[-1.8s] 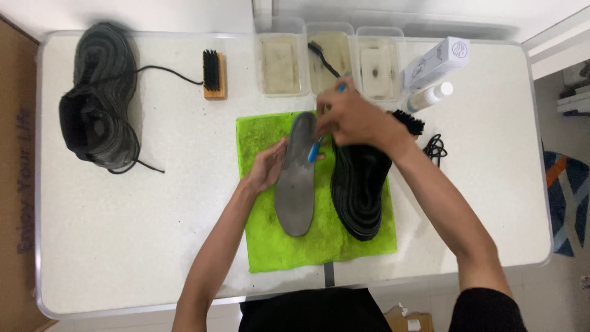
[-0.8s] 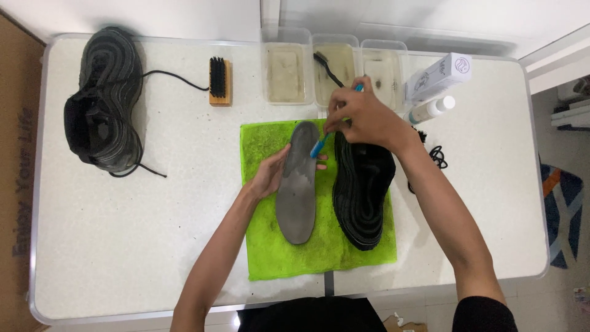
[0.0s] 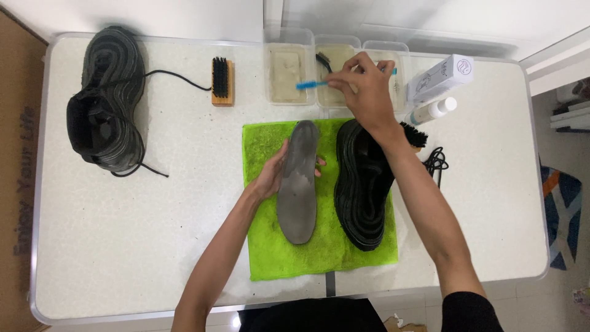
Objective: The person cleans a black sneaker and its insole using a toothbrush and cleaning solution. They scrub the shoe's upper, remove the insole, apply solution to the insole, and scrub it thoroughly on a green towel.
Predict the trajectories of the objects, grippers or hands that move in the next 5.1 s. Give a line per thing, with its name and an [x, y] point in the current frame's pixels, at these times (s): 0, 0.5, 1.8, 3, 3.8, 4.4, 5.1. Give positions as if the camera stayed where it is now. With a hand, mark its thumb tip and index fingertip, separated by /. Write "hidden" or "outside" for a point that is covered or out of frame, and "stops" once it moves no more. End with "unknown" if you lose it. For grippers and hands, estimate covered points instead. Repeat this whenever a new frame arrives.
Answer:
gray insole: [298, 184] [298, 182] [299, 184] [295, 182] [294, 180] [295, 178] [288, 156]
blue toothbrush: [343, 80] [335, 82] [343, 106] [338, 111] [331, 119] [340, 108] [309, 141]
left hand: [287, 140]/[320, 151] [282, 136]/[317, 154] [286, 136]/[320, 144] [281, 131]/[316, 140] [279, 132]/[313, 141] [282, 129]/[315, 138] [267, 116]/[278, 120]
right hand: [327, 82]/[323, 77] [315, 86]/[318, 78] [327, 117]/[335, 114] [318, 106]/[323, 108] [315, 121]/[320, 124] [322, 105]/[324, 105] [297, 154]/[297, 124]

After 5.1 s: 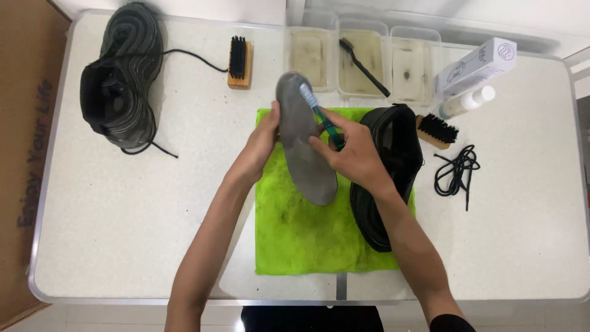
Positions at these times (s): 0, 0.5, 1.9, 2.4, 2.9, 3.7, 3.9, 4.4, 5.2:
gray insole: [303, 140] [325, 161] [312, 176] [326, 166] [290, 167] [308, 149] [307, 146] [309, 140] [308, 141]
blue toothbrush: [327, 124] [340, 123] [309, 169] [350, 145] [338, 172] [356, 114] [344, 74] [331, 72] [338, 157]
left hand: [283, 90]/[295, 104] [282, 133]/[260, 119] [262, 114]/[280, 118] [322, 132]/[303, 94] [244, 97]/[245, 132] [300, 146]/[306, 123] [298, 137]/[300, 107] [308, 165]/[293, 125] [308, 168]/[285, 122]
right hand: [313, 138]/[315, 106] [327, 134]/[321, 121] [318, 182]/[298, 137] [330, 173]/[331, 135] [319, 185]/[319, 151] [359, 124]/[347, 99] [347, 79]/[336, 61] [327, 70]/[321, 59] [338, 164]/[334, 156]

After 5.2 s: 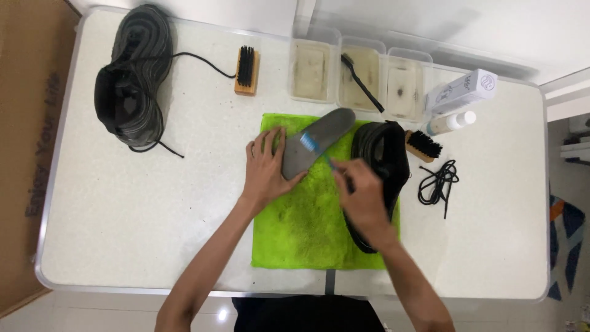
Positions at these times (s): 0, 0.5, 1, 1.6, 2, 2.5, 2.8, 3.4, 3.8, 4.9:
blue toothbrush: [334, 167] [320, 163] [313, 173] [311, 171] [314, 168] [319, 156] [314, 161] [321, 160] [309, 172] [320, 160]
right hand: [334, 173]/[330, 165] [319, 170]/[316, 169] [314, 184]/[304, 176] [311, 186]/[302, 177] [316, 179]/[310, 172] [321, 165]/[315, 159] [311, 167]/[307, 163] [318, 164]/[314, 163] [303, 178]/[299, 165] [313, 159]/[311, 150]

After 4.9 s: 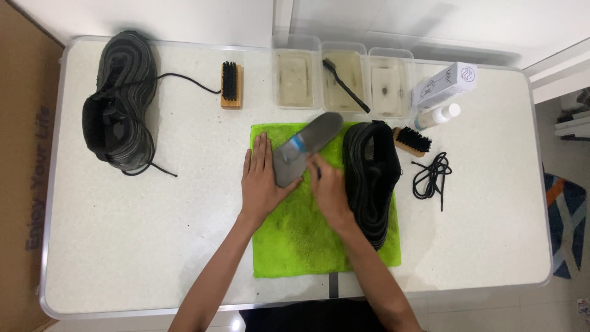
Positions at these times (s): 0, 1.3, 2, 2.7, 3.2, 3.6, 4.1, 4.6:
blue toothbrush: [314, 166] [309, 160] [329, 93] [301, 174] [306, 165] [305, 172] [316, 166] [319, 154]
left hand: [300, 179]/[269, 138] [302, 178]/[270, 139] [302, 178]/[271, 139] [299, 179]/[271, 139] [298, 181]/[269, 142] [300, 179]/[271, 139] [301, 177]/[271, 139] [274, 147]/[270, 139]
right hand: [307, 166]/[305, 157] [301, 161]/[301, 171] [327, 95]/[320, 83] [300, 178]/[292, 166] [300, 166]/[298, 158] [302, 178]/[299, 165] [312, 170]/[312, 163] [312, 156]/[320, 156]

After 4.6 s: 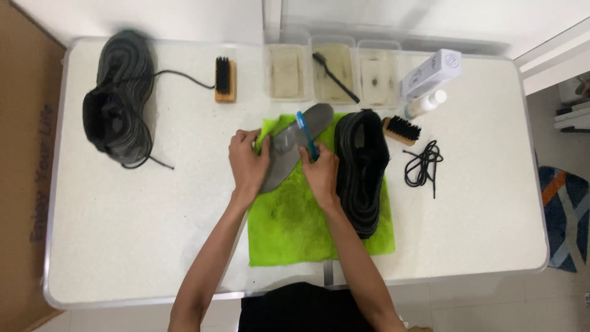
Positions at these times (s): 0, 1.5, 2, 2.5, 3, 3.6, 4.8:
left hand: [266, 138]/[263, 132] [275, 146]/[280, 141] [296, 133]/[297, 129] [266, 127]/[267, 123] [292, 148]/[293, 135] [281, 131]/[285, 129] [288, 151]/[285, 136]

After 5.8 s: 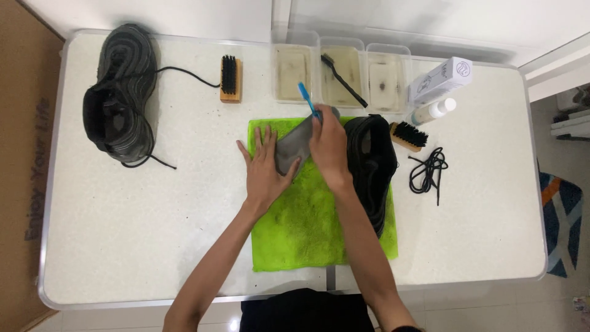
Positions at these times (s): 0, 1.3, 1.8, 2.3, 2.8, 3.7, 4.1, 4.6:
blue toothbrush: [316, 114] [316, 178] [307, 181] [313, 178] [307, 190] [317, 178] [307, 186] [311, 181]
left hand: [301, 159]/[277, 130] [304, 185]/[277, 131] stops
right hand: [317, 116]/[315, 105] [316, 187]/[315, 169] [306, 195]/[303, 174] [313, 200]/[310, 170] [311, 207]/[305, 185] [313, 186]/[316, 168] [310, 204]/[305, 179] [313, 195]/[308, 171]

